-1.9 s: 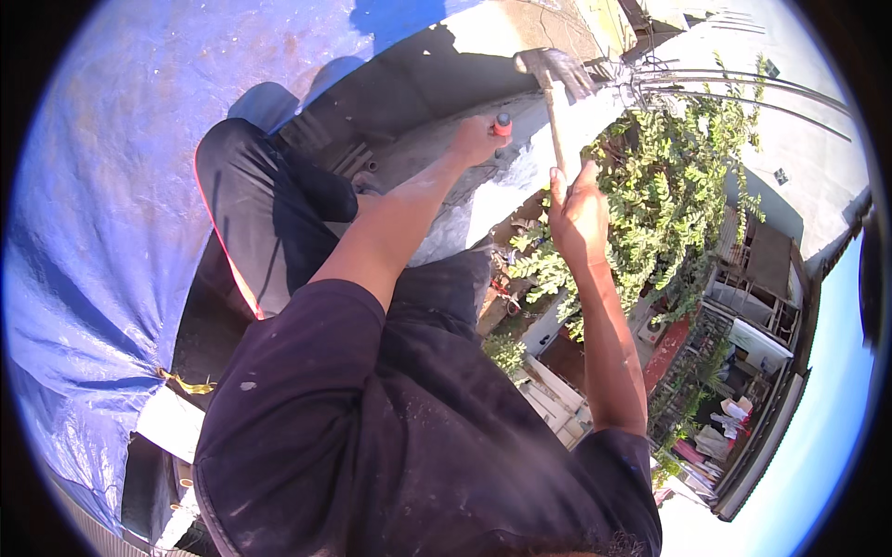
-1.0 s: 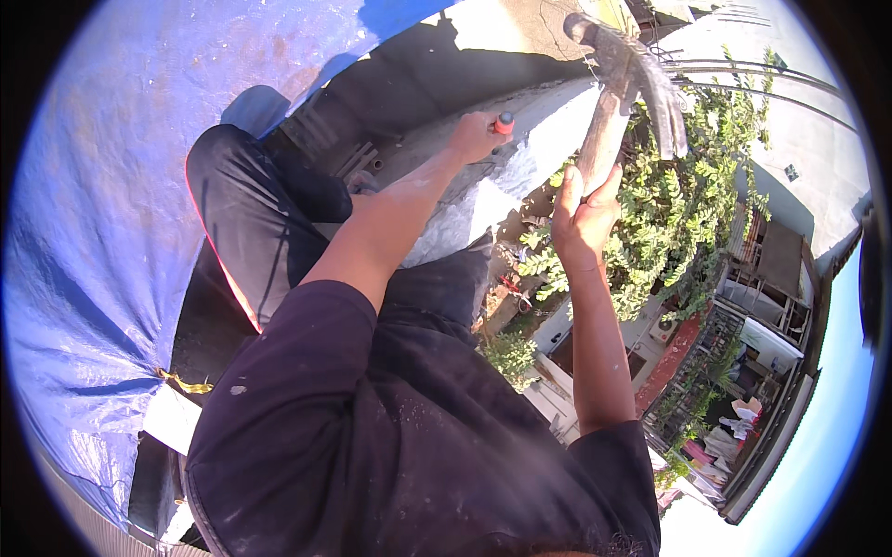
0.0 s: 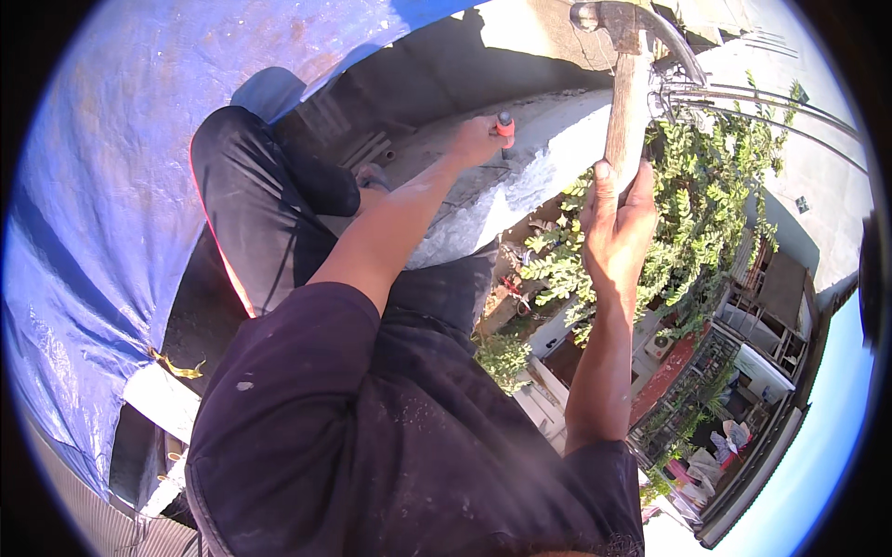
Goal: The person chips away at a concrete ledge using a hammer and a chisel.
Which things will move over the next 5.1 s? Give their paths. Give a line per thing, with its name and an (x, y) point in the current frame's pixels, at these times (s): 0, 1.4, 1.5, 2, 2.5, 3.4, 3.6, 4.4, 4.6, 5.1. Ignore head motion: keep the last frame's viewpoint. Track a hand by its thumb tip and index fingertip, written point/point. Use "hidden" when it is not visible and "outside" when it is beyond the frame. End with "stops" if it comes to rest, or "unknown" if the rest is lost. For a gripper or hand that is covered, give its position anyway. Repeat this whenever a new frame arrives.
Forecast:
claw hammer with wooden handle: (629, 109) (592, 144) (553, 165) (640, 203) (626, 163) (603, 171) (622, 172) (578, 209) (576, 192) (557, 98)
chisel with orange-red handle: (506, 134) (508, 135) (513, 139) (520, 128) (519, 127) (526, 136) (535, 145) (491, 127) stops
left hand: (506, 139)/(506, 130) (514, 145)/(508, 132) (518, 150)/(512, 138) (520, 131)/(523, 128) (523, 131)/(527, 123) (527, 148)/(526, 138) (529, 153)/(530, 145) (500, 134)/(496, 125) stops
right hand: (602, 162)/(604, 172) (561, 189)/(580, 191) (541, 201)/(563, 205) (612, 235)/(602, 245) (605, 205)/(600, 219) (584, 219)/(594, 233) (580, 215)/(594, 226) (552, 251)/(553, 258) (553, 235)/(554, 243) (550, 150)/(569, 158)

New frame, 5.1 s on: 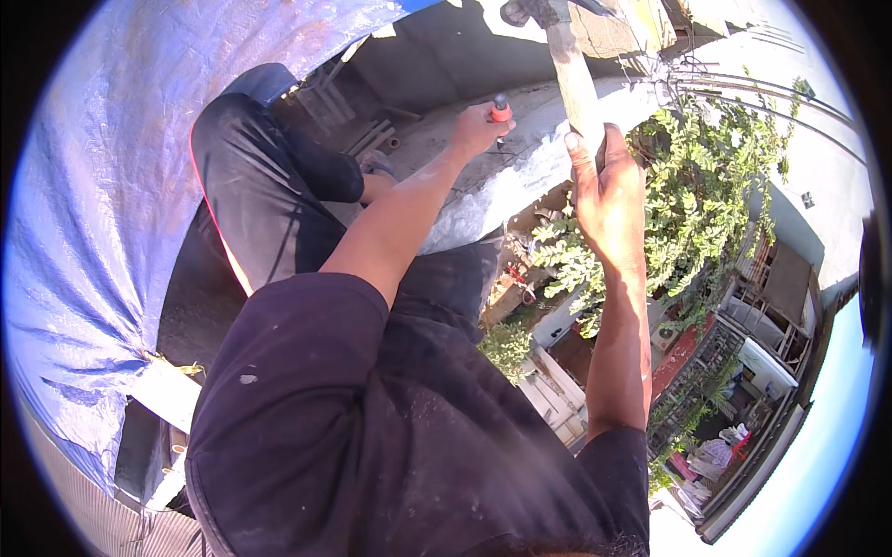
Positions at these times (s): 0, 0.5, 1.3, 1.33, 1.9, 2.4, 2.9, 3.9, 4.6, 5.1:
claw hammer with wooden handle: (576, 81) (590, 104) (575, 180) (576, 180) (671, 69) (612, 106) (574, 112) (569, 169) (552, 177) (564, 160)
chisel with orange-red handle: (500, 116) (502, 117) (474, 117) (478, 119) (489, 120) (494, 126) (495, 127) (500, 136) (504, 137) (497, 137)
left hand: (513, 125)/(506, 116) (515, 126)/(509, 117) (483, 114)/(476, 109) (484, 116)/(478, 111) (502, 130)/(495, 118) (509, 139)/(500, 126) (508, 138)/(499, 126) (512, 153)/(508, 133) (511, 154)/(505, 135) (503, 157)/(500, 137)
right hand: (569, 136)/(588, 146) (575, 155)/(591, 170) (558, 223)/(554, 229) (558, 223)/(555, 228) (642, 141)/(636, 145) (601, 166)/(607, 178) (572, 168)/(587, 185) (557, 217)/(567, 225) (543, 225)/(559, 228) (556, 209)/(576, 210)

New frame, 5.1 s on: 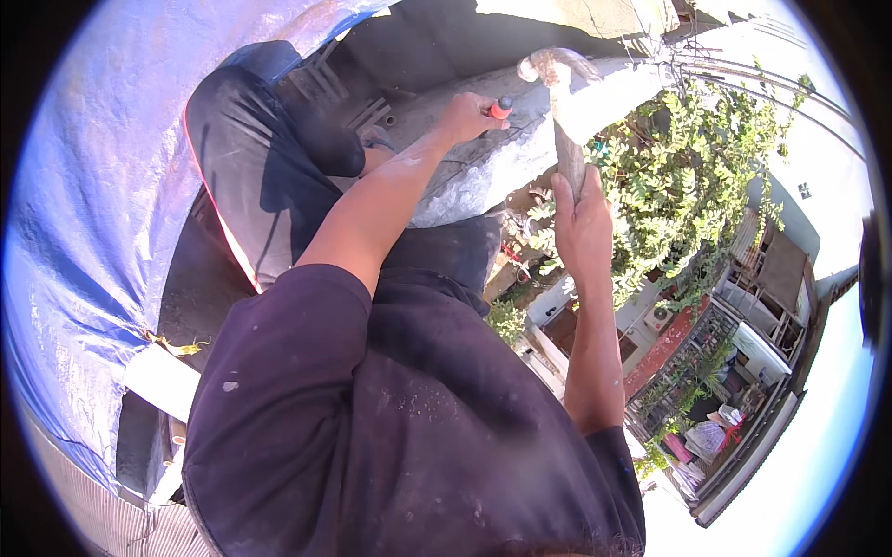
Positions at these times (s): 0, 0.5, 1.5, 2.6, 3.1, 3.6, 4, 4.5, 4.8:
claw hammer with wooden handle: (567, 131) (584, 134) (597, 118) (559, 157) (569, 146) (529, 121) (584, 106) (567, 124) (558, 120)
chisel with orange-red handle: (499, 111) (498, 111) (492, 112) (485, 103) (476, 104) (486, 109) (485, 110) (461, 113) (475, 118)
left hand: (505, 130)/(501, 111) (506, 132)/(503, 113) (493, 122)/(496, 108) (492, 107)/(489, 93) (480, 107)/(480, 100) (493, 118)/(488, 109) (495, 121)/(490, 111) (466, 117)/(465, 108) (483, 125)/(478, 112)
right hand: (560, 178)/(579, 180) (571, 186)/(583, 191) (576, 173)/(578, 178) (544, 205)/(540, 214) (553, 194)/(549, 206) (526, 170)/(547, 172) (555, 155)/(573, 151) (548, 177)/(554, 182) (541, 173)/(549, 175)

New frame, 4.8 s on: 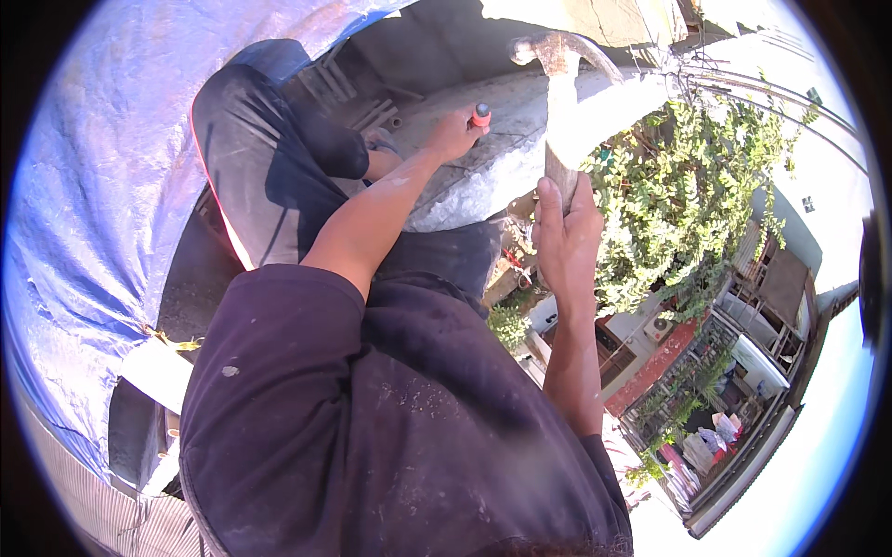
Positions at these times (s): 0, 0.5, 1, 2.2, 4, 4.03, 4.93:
claw hammer with wooden handle: (562, 128) (525, 151) (560, 96) (514, 134) (509, 144) (509, 147) (529, 161)
chisel with orange-red handle: (479, 123) (489, 134) (479, 119) (474, 125) (477, 121) (476, 127) (444, 116)
left hand: (487, 130)/(483, 117) (492, 141)/(490, 128) (481, 128)/(480, 118) (481, 135)/(477, 124) (481, 134)/(478, 122) (481, 134)/(478, 122) (453, 110)/(448, 111)
right hand: (543, 182)/(551, 183) (522, 184)/(540, 192) (534, 153)/(553, 154) (515, 177)/(534, 183) (507, 183)/(524, 185) (508, 186)/(526, 189) (518, 206)/(520, 215)

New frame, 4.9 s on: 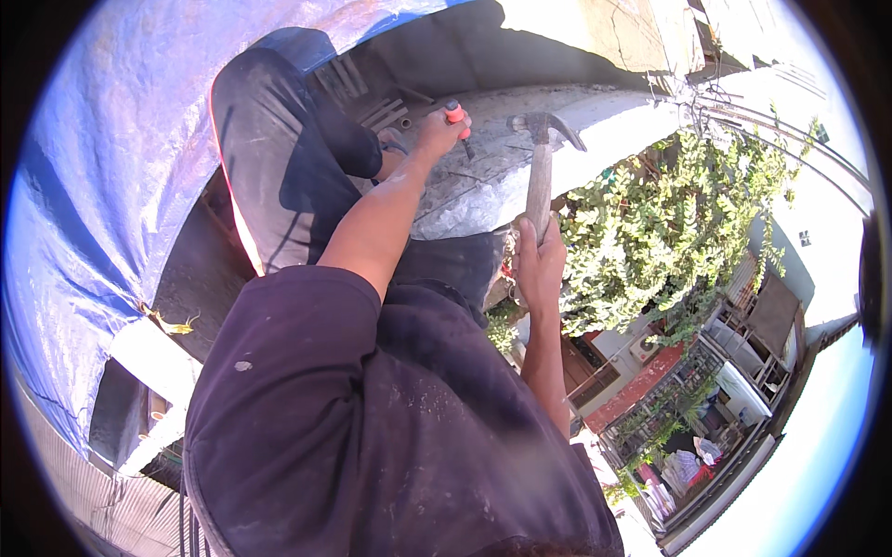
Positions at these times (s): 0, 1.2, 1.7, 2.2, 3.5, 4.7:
claw hammer with wooden handle: (539, 178) (506, 142) (513, 138) (520, 139) (540, 125) (504, 150)
chisel with orange-red handle: (459, 124) (475, 130) (475, 134) (474, 134) (454, 130) (439, 135)
left hand: (469, 119)/(463, 119) (486, 145)/(482, 130) (485, 144)/(480, 132) (483, 145)/(478, 133) (465, 128)/(456, 121) (446, 131)/(438, 126)
right hand: (525, 221)/(526, 230) (512, 187)/(532, 191) (510, 174)/(530, 182) (507, 188)/(527, 194) (525, 172)/(537, 181) (496, 191)/(512, 201)

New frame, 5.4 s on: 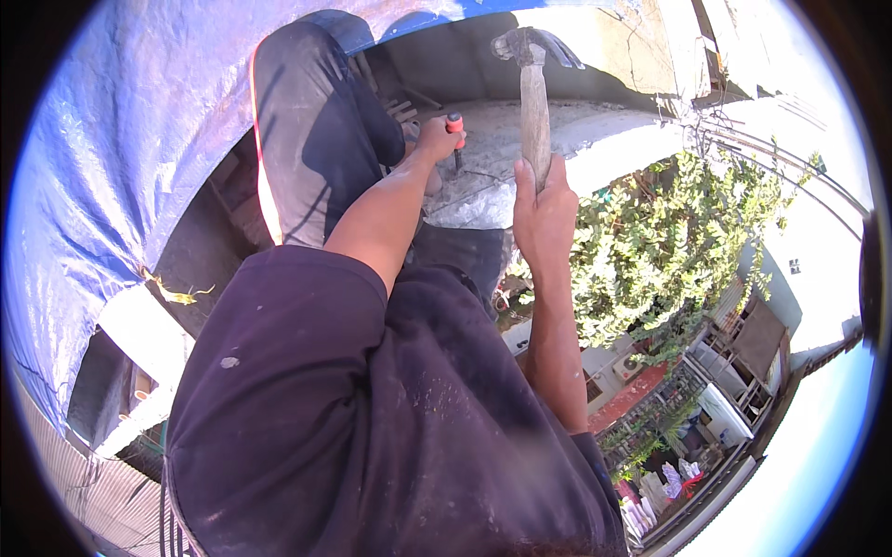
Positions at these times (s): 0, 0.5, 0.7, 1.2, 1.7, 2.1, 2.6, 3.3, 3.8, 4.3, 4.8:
claw hammer with wooden handle: (535, 114) (511, 146) (542, 159) (557, 226) (515, 223) (522, 252) (506, 249) (528, 237) (546, 241) (553, 241) (532, 241)
chisel with orange-red handle: (456, 135) (467, 155) (459, 116) (484, 120) (443, 96) (455, 115) (445, 117) (435, 106) (441, 112) (444, 108) (465, 102)
left hand: (466, 134)/(457, 126) (471, 164)/(467, 156) (469, 114)/(463, 111) (498, 109)/(488, 105) (448, 59)/(447, 73) (453, 74)/(450, 87) (444, 78)/(444, 94) (446, 78)/(440, 83) (459, 90)/(453, 94) (458, 91)/(450, 93) (481, 81)/(475, 81)
right hand: (518, 159)/(534, 169) (506, 184)/(523, 191) (528, 199)/(532, 209) (535, 248)/(531, 253) (501, 244)/(500, 254) (510, 265)/(502, 272) (497, 262)/(479, 263) (513, 255)/(525, 260) (530, 262)/(540, 264) (538, 267)/(549, 268) (516, 248)/(516, 252)

